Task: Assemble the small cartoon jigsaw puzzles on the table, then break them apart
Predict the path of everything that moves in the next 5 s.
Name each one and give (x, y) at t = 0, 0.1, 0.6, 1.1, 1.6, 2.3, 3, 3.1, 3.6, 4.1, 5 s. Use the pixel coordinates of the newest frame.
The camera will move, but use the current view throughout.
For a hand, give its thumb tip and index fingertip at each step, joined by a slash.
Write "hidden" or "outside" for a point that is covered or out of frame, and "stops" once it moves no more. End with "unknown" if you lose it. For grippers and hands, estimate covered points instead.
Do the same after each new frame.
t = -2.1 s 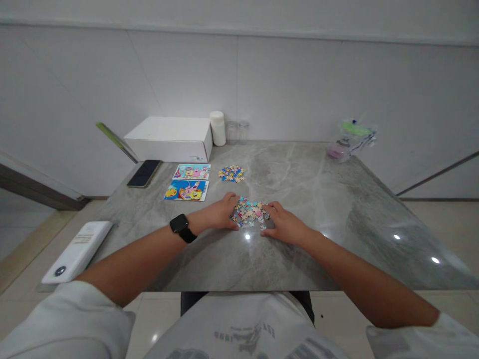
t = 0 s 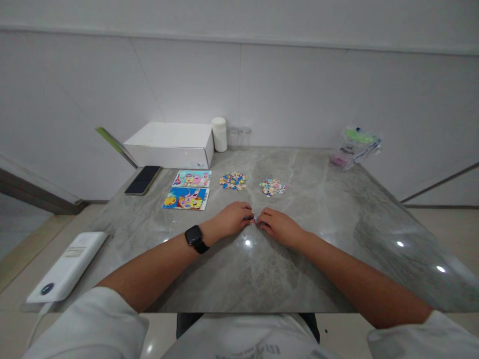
left hand: (251, 223)/(253, 221) (256, 218)/(258, 217) (260, 195)/(260, 195) (257, 210)/(258, 210) (264, 192)/(265, 194) (242, 203)/(229, 216) (240, 207)/(233, 219) (241, 208)/(234, 219) (242, 205)/(242, 211) (244, 211)/(241, 217) (224, 189)/(225, 188)
right hand: (261, 226)/(257, 227) (266, 220)/(262, 221) (280, 198)/(276, 199) (271, 204)/(267, 202) (274, 199)/(269, 196) (260, 202)/(255, 198) (250, 221)/(247, 221) (250, 220)/(248, 221) (251, 218)/(248, 219) (252, 217)/(248, 219) (250, 210)/(247, 209)

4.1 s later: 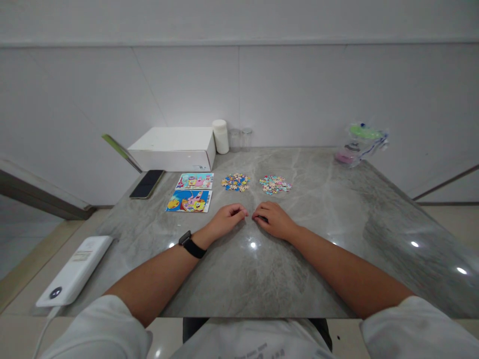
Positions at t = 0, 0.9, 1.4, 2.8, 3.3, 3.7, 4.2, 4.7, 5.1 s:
dark blue cartoon picture card: (189, 201) (189, 201) (192, 202) (192, 191) (194, 181) stops
light turquoise and pink cartoon picture card: (195, 182) (195, 182) (194, 182) (180, 225) (193, 202) (192, 201) (193, 200) (189, 200) (188, 200)
left hand: (248, 212)/(245, 219) (226, 190)/(228, 189) (185, 205)/(186, 199) (187, 204)/(187, 197) (190, 200)/(192, 190) (190, 199)/(190, 190) (190, 199)/(189, 189) (184, 200)/(180, 193) (183, 198)/(180, 191)
right hand: (256, 219)/(252, 220) (254, 211)/(251, 210) (208, 185)/(210, 182) (189, 237)/(192, 236) (193, 229)/(193, 218) (194, 227)/(193, 216) (195, 225)/(194, 213) stops

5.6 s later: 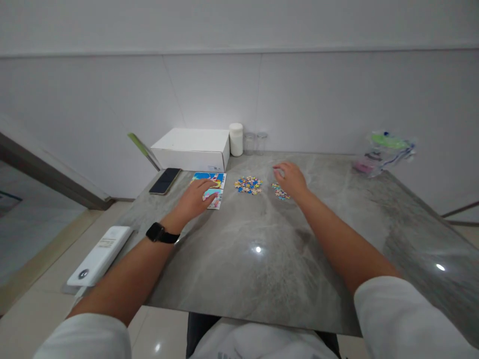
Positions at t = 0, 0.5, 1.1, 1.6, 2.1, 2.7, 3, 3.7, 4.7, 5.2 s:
pile of pastel puzzle pieces: (282, 191) (289, 188) (294, 191) (316, 212) (312, 213) stops
left hand: (215, 194)/(217, 186) (275, 199)/(278, 181) (282, 203)/(284, 188) (298, 223)/(303, 208) (287, 191)/(290, 192) (277, 195)/(291, 193) (259, 207)/(269, 205) (260, 211)/(268, 213) (268, 211)/(272, 211) (307, 208)/(305, 212)
right hand: (276, 171)/(273, 169) (298, 198)/(295, 183) (296, 200)/(290, 186) (317, 221)/(307, 206) (327, 202)/(321, 200) (316, 210)/(313, 209) (312, 214)/(311, 212) (316, 216)/(313, 215) (317, 210)/(315, 210) (314, 207)/(315, 208)

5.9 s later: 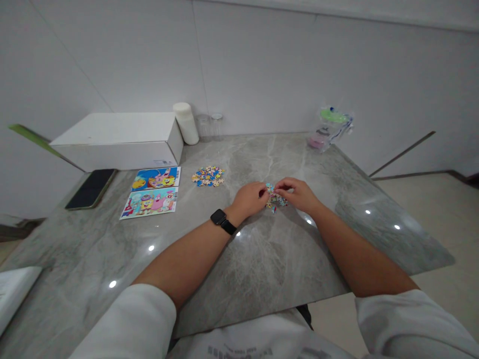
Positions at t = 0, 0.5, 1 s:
left hand: (267, 193)/(266, 197) (266, 191)/(263, 196) (262, 187)/(260, 190)
right hand: (274, 191)/(275, 192) (285, 186)/(282, 186) (284, 206)/(281, 202)

